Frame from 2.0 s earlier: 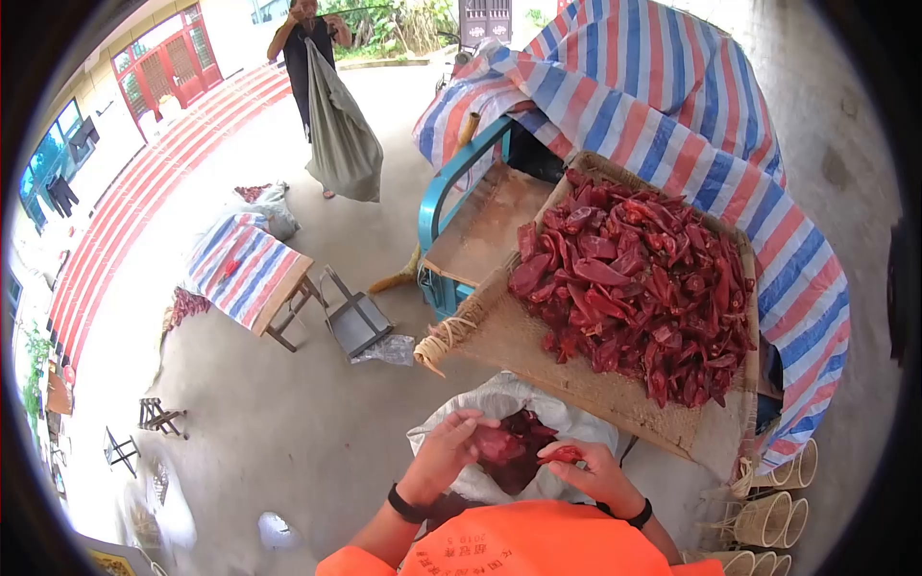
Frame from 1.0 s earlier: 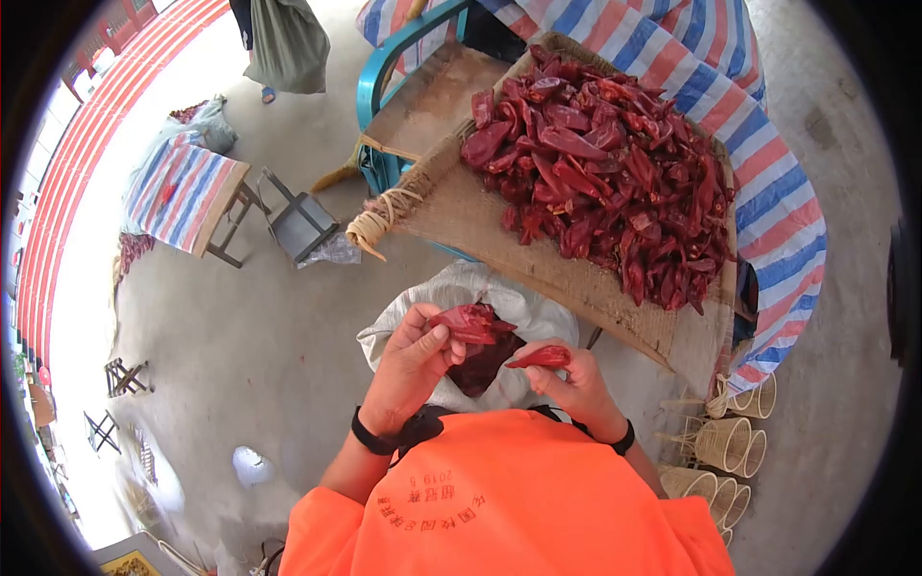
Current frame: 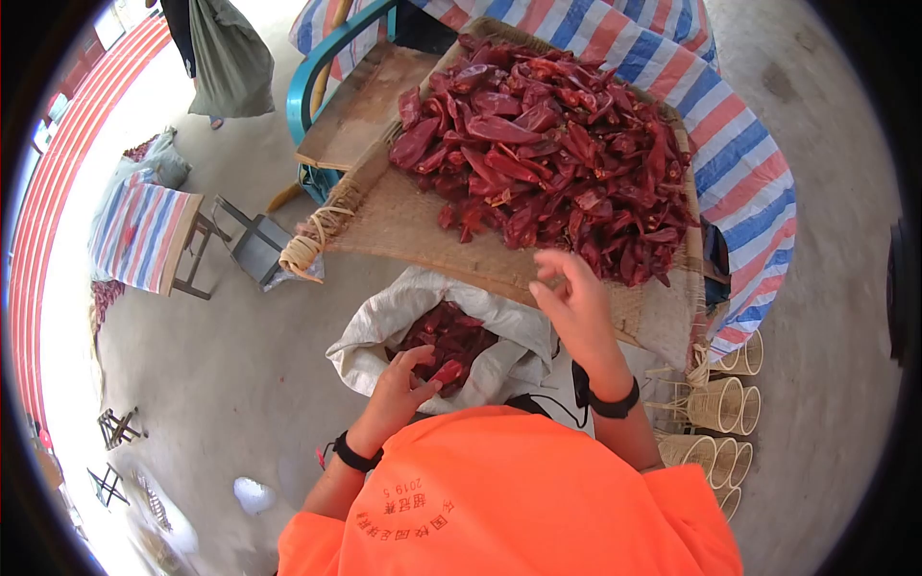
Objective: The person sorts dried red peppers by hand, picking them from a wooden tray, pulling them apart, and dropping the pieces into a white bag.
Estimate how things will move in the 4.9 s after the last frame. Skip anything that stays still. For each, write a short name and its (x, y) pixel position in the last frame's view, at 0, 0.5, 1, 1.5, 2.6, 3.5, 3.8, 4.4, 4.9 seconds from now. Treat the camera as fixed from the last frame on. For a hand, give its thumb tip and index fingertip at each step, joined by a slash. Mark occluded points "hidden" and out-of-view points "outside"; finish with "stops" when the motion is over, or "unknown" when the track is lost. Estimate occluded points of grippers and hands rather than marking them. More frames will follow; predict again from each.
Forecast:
dried red pepper: hidden (515, 234) (554, 243) (498, 349) hidden hidden hidden hidden hidden
bunch of dried red peppers: hidden hidden hidden hidden hidden (551, 204) (547, 259) (541, 277) (481, 312)
left hand: (436, 383)/(434, 354) (452, 387)/(454, 365) (441, 355)/(445, 337) (466, 349)/(476, 325) (438, 373)/(441, 354) (445, 327)/(447, 308) (480, 289)/(477, 266) (470, 353)/(463, 319) (480, 341)/(463, 311)
right hand: (534, 290)/(540, 256) (513, 246)/(523, 226) (561, 235)/(557, 246) (504, 318)/(493, 343) (523, 208)/(521, 143) (542, 234)/(535, 212) (540, 287)/(532, 269) (539, 305)/(525, 287) (478, 343)/(476, 312)

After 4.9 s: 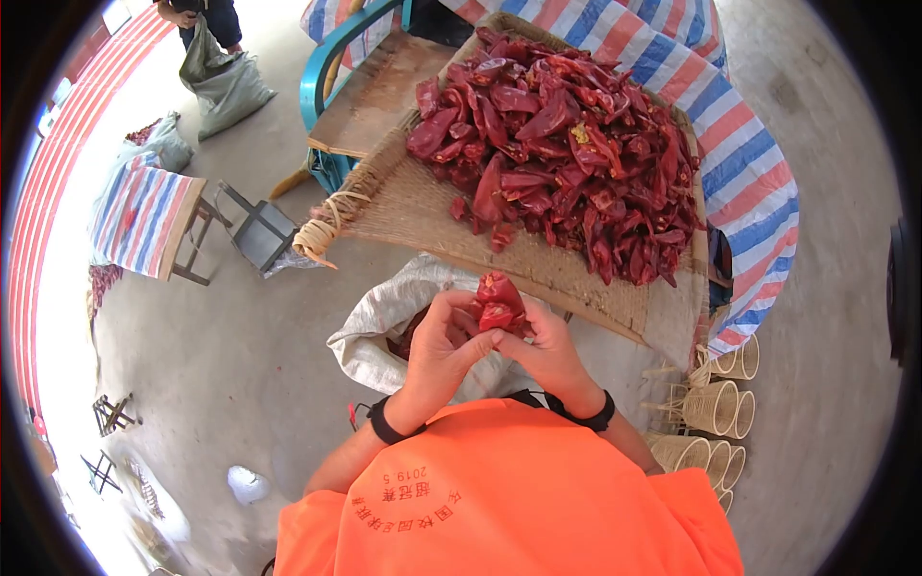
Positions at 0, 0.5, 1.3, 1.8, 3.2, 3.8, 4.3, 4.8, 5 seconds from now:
bunch of dried red peppers: (498, 304) (498, 312) (484, 326) (466, 340) (520, 343) hidden hidden hidden hidden
dried red pepper: hidden hidden hidden hidden hidden (486, 193) (546, 209) (487, 356) (507, 370)
left hand: (497, 333)/(480, 302) (466, 325)/(462, 299) (461, 333)/(468, 323) (444, 341)/(453, 326) (440, 355)/(435, 347) (440, 371)/(437, 358) (435, 361)/(438, 348) (456, 325)/(461, 298) (435, 332)/(429, 321)
right hand: (494, 335)/(492, 304) (508, 331)/(496, 307) (507, 335)/(491, 324) (537, 306)/(509, 313) (563, 318)/(532, 328) (493, 250)/(500, 207) (534, 227)/(533, 208) (507, 331)/(474, 319) (529, 337)/(493, 322)

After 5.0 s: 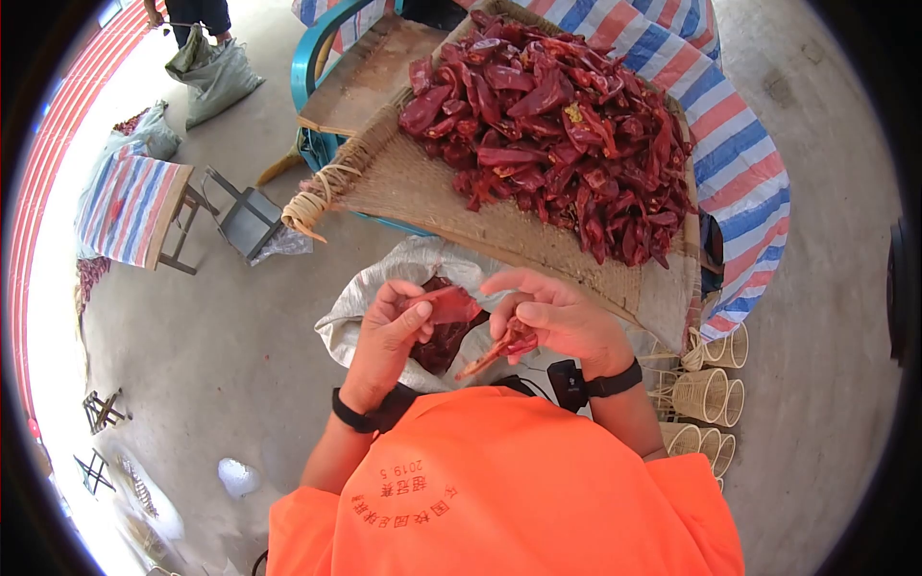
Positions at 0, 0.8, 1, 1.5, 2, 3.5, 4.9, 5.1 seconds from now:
dried red pepper: (504, 343) (477, 323) (458, 325) hidden hidden hidden hidden hidden
dried red pepper: hidden hidden hidden (596, 227) (602, 235) (505, 299) hidden hidden
left hand: (428, 307)/(421, 296) (452, 334)/(459, 334) (441, 338)/(440, 330) (456, 364)/(456, 346) (490, 326)/(494, 307) (431, 333)/(413, 312) (438, 356)/(436, 333) (436, 358)/(435, 337)
right hand: (526, 309)/(489, 295) (500, 319)/(484, 308) (545, 289)/(535, 280) (591, 238)/(608, 218) (617, 260)/(604, 242) (515, 306)/(500, 290) (583, 170)/(582, 109) (583, 147)/(579, 126)

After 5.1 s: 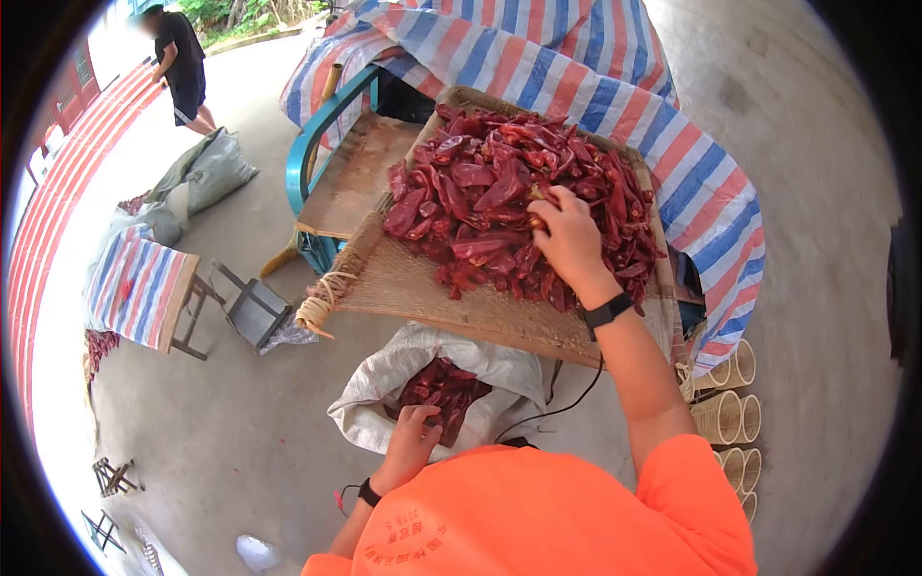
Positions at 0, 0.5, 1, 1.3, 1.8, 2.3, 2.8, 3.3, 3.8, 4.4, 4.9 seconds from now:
bunch of dried red peppers: (545, 206) (600, 210) (584, 241) (516, 302) (516, 300) (485, 336) (509, 356) (482, 381) (487, 377) (459, 388) (470, 384)
left hand: (439, 429)/(436, 411) (437, 418)/(436, 403) (476, 377)/(479, 361) (511, 332)/(499, 299) (498, 382)/(491, 361) (465, 374)/(464, 356) (429, 381)/(426, 370) (466, 401)/(460, 385) (446, 414)/(435, 391) (465, 400)/(463, 373) (454, 417)/(448, 390)
right hand: (542, 227)/(535, 209) (619, 212)/(619, 195) (606, 261)/(610, 247) (542, 315)/(537, 292) (536, 314)/(530, 289) (512, 346)/(506, 326) (521, 358)/(515, 340) (479, 392)/(466, 372) (496, 387)/(477, 350) (472, 379)/(455, 369) (484, 371)/(467, 370)

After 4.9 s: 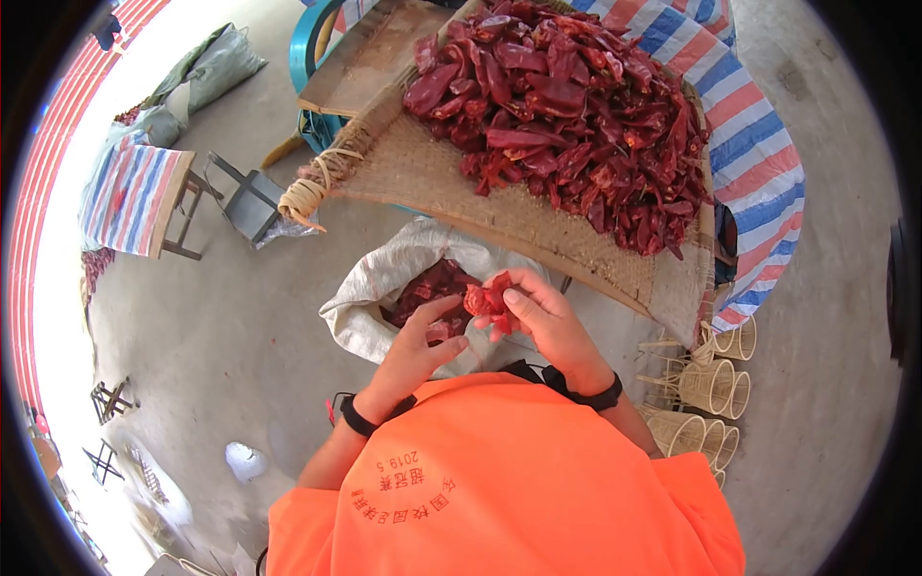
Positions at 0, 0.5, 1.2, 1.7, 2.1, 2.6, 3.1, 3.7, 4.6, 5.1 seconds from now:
bunch of dried red peppers: hidden hidden hidden hidden (623, 177) (663, 178) (543, 267) (546, 278) (542, 274) (498, 310)
left hand: (464, 339)/(460, 304) (450, 333)/(450, 318) (431, 333)/(431, 312) (446, 337)/(448, 318) (448, 334)/(451, 318) (450, 313)/(454, 297) (507, 269)/(504, 222) (442, 304)/(445, 277) (449, 338)/(443, 330) (489, 326)/(492, 298)
right hand: (511, 291)/(489, 285) (511, 295)/(489, 292) (484, 319)/(476, 281) (609, 205)/(648, 152) (608, 196)/(617, 173) (689, 193)/(691, 180) (598, 236)/(553, 227) (596, 243)/(553, 233) (581, 264)/(541, 255) (503, 310)/(488, 291)

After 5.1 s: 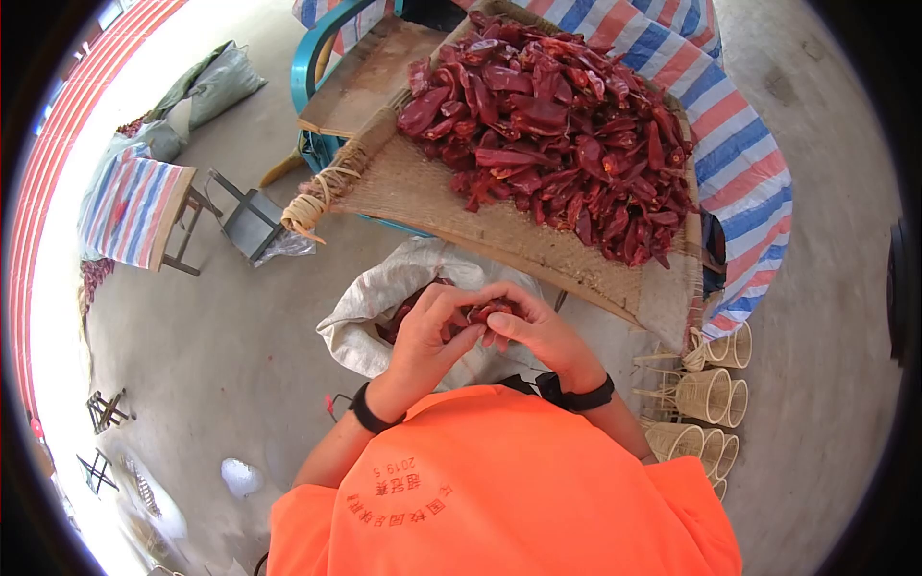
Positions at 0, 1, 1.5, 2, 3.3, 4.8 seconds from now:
bunch of dried red peppers: (487, 317) (477, 326) (507, 317) (489, 333) hidden hidden
left hand: (478, 332)/(480, 305) (477, 332)/(474, 306) (450, 355)/(442, 331) (479, 344)/(475, 331) (454, 333)/(459, 313) (488, 175)/(481, 169)
right hand: (492, 317)/(477, 300) (498, 305)/(477, 307) (541, 289)/(503, 294) (506, 295)/(469, 309) (706, 337)/(709, 265) (584, 255)/(575, 240)

